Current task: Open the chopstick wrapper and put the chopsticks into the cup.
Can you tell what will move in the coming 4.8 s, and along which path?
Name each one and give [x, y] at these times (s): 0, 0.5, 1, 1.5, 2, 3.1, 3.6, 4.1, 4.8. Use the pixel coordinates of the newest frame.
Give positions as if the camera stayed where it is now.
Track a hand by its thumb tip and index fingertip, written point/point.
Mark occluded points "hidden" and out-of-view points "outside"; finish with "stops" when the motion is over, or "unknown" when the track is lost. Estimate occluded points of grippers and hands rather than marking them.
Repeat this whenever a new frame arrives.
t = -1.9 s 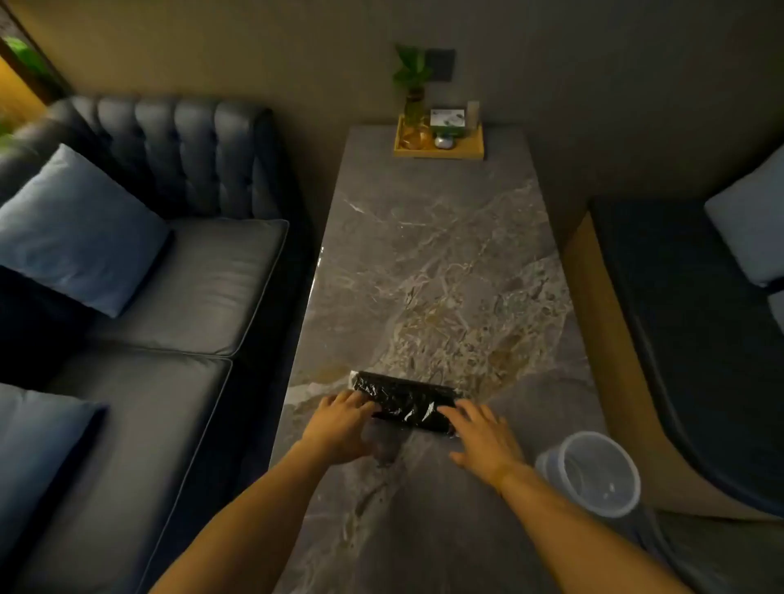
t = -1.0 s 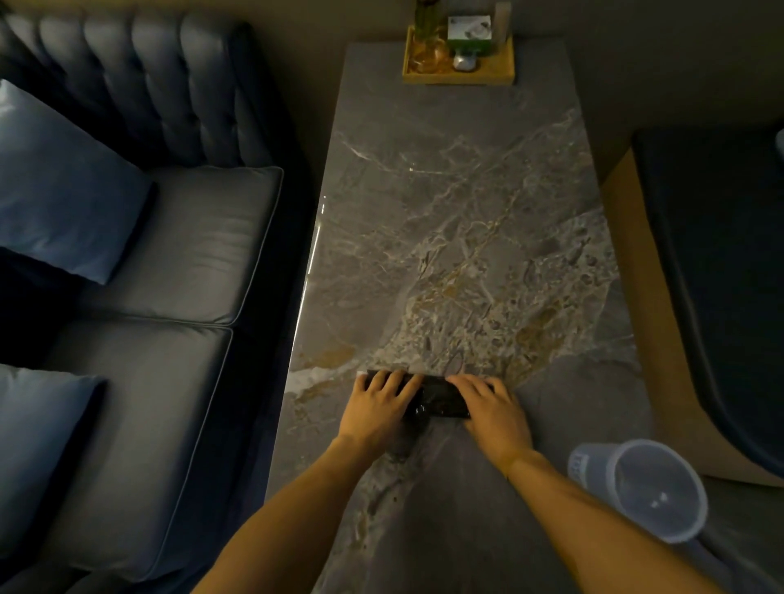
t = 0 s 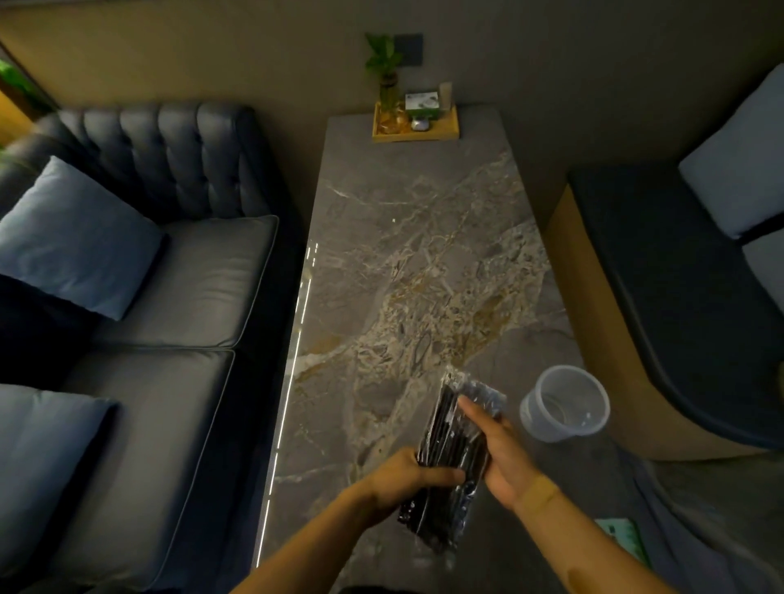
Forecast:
bundle of black chopsticks: [448, 472] [478, 508] [489, 513] [474, 537] [467, 541] [446, 493] [458, 485] [464, 469] [461, 461]
clear plastic chopstick wrapper: [452, 459] [482, 501] [491, 502] [473, 516] [480, 523] [462, 490] [479, 507] [477, 488] [473, 485]
left hand: [464, 484]/[462, 472] [468, 465]/[481, 413] [459, 415]/[461, 404] [452, 437]/[440, 423] [447, 453]/[448, 450] [449, 426]/[447, 419] [471, 454]/[465, 432] [452, 441]/[453, 432] [421, 439]/[421, 436]
right hand: [455, 405]/[449, 397] [459, 434]/[450, 414] [471, 487]/[454, 437] [454, 506]/[445, 481] [446, 484]/[477, 419] [498, 448]/[485, 444] [471, 446]/[469, 449] [483, 438]/[478, 448] [516, 417]/[520, 430]

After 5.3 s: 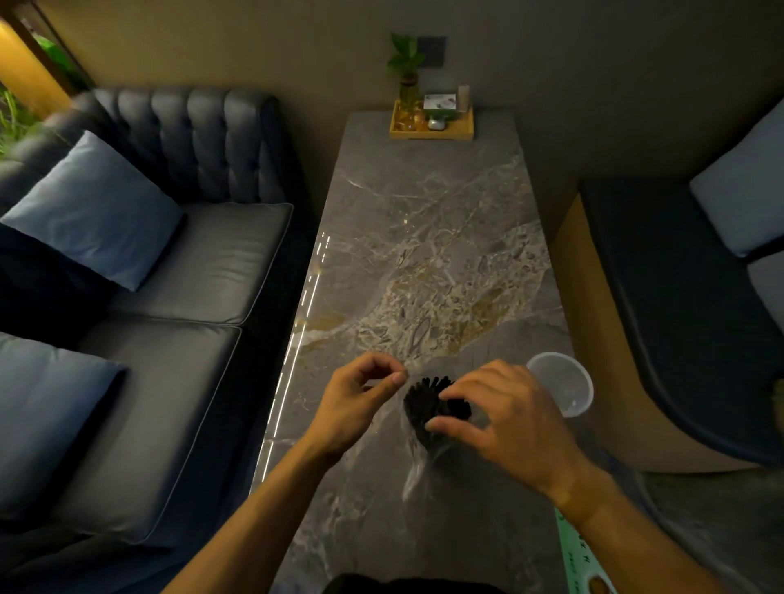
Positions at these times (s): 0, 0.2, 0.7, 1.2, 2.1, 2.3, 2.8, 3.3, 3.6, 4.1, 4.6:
bundle of black chopsticks: [430, 408] [426, 402] [426, 399] [433, 378] [456, 355] [463, 352] [495, 357] [520, 348] [560, 376] [554, 385] [554, 385]
clear plastic chopstick wrapper: [426, 429] [420, 423] [417, 399] [437, 370] [494, 350] [501, 344] [511, 331] [537, 323] [571, 316] [562, 299] [452, 302]
left hand: [402, 379]/[405, 376] [398, 360]/[401, 351] [385, 472]/[381, 441] [356, 405]/[358, 404] [417, 313]/[424, 306] [435, 302]/[443, 296] [487, 274]/[498, 269] [571, 244]/[582, 239] [639, 237]/[639, 228] [621, 205]/[638, 196] [365, 237]/[370, 231]
right hand: [435, 423]/[447, 400] [430, 411]/[435, 403] [411, 354]/[415, 351] [486, 323]/[492, 322] [611, 356]/[604, 353] [613, 359]/[605, 355] [612, 368]/[606, 366] [619, 376]/[618, 378] [619, 386]/[618, 387] [621, 370]/[617, 372] [596, 331]/[588, 334]

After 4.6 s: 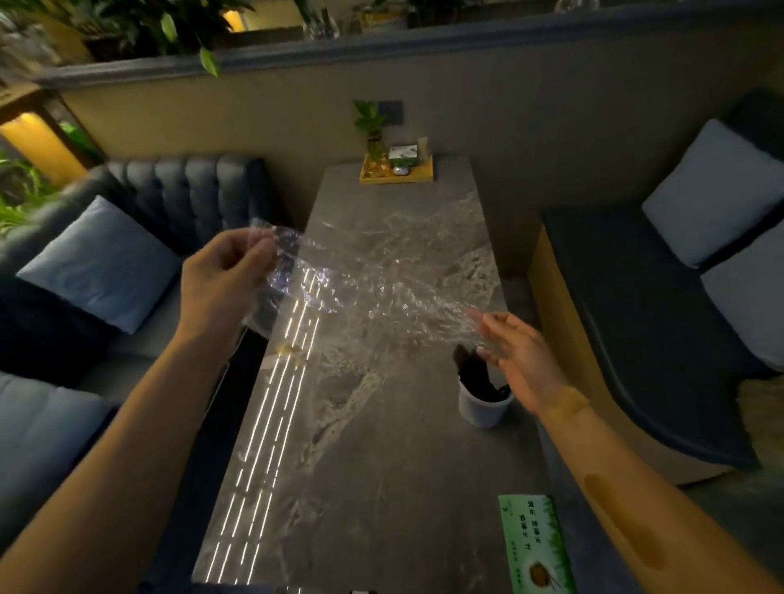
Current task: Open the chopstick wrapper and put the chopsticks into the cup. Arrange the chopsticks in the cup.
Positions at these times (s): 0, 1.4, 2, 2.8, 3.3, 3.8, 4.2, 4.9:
clear plastic chopstick wrapper: [368, 300] [354, 529] [359, 512] stops
left hand: [271, 244]/[273, 239] [266, 486]/[269, 488] [270, 461]/[264, 443] [481, 402]/[468, 327] [505, 384]/[479, 337] [506, 361]/[488, 332] [501, 371]/[484, 337] [495, 397]/[466, 334]
right hand: [486, 318]/[479, 320] [430, 496]/[431, 498] [434, 494]/[452, 481] [486, 408]/[522, 349] [470, 384]/[478, 347] [473, 363]/[477, 349] [469, 380]/[474, 351] [475, 410]/[494, 351]

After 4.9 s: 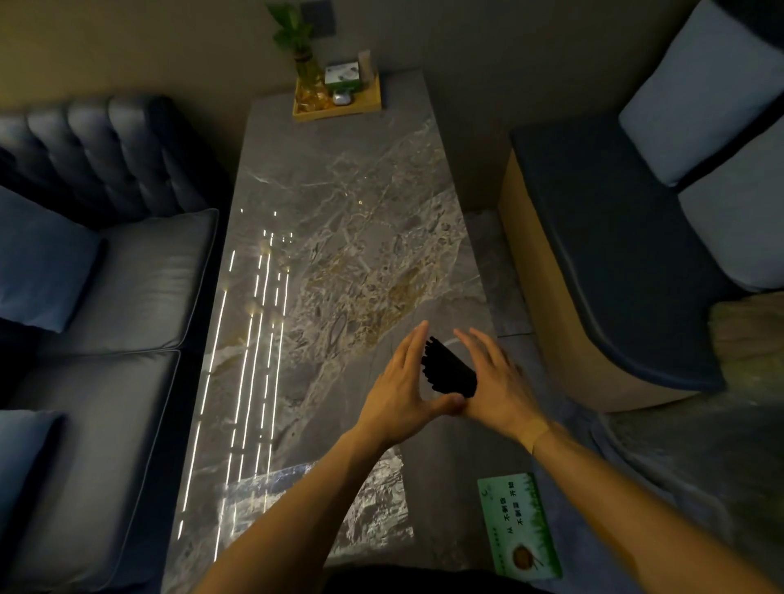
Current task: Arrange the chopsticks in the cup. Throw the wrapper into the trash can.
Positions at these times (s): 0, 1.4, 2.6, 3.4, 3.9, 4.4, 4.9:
clear plastic chopstick wrapper: [331, 505] [332, 508] [424, 529] outside outside outside outside
left hand: [464, 397]/[424, 322] [289, 495]/[289, 461] [337, 526]/[329, 532] outside outside outside outside
right hand: [443, 406]/[460, 332] [427, 507]/[443, 469] outside/[467, 588] outside outside unknown

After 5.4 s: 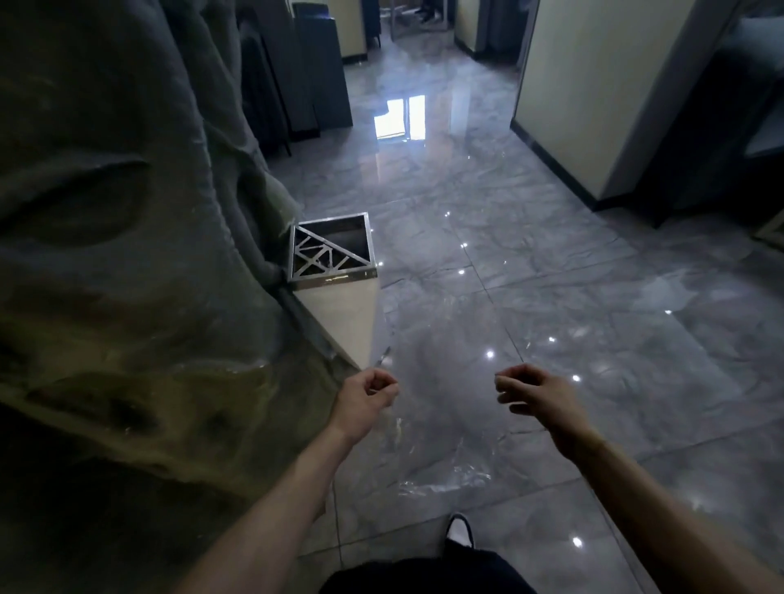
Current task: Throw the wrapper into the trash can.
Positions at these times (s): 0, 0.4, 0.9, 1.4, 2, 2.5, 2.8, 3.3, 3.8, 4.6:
clear plastic chopstick wrapper: [445, 396] [451, 323] [413, 239] [395, 214] [389, 199] [378, 208] [370, 209] [367, 209] [371, 208] [360, 217]
left hand: [395, 387]/[396, 383] [406, 315]/[406, 313] [378, 241]/[379, 242] [360, 217]/[362, 218] [374, 215]/[374, 219] [376, 227]/[377, 228] [372, 234]/[370, 229] [366, 239]/[366, 233] [375, 206]/[357, 211] [363, 227]/[360, 231]
right hand: [498, 377]/[496, 376] [490, 296]/[489, 299] [439, 210]/[439, 214] [407, 182]/[407, 186] [388, 179]/[388, 180] [367, 190]/[370, 195] [365, 182]/[356, 187] [362, 183]/[352, 186] [356, 201]/[357, 205] [359, 208]/[349, 217]

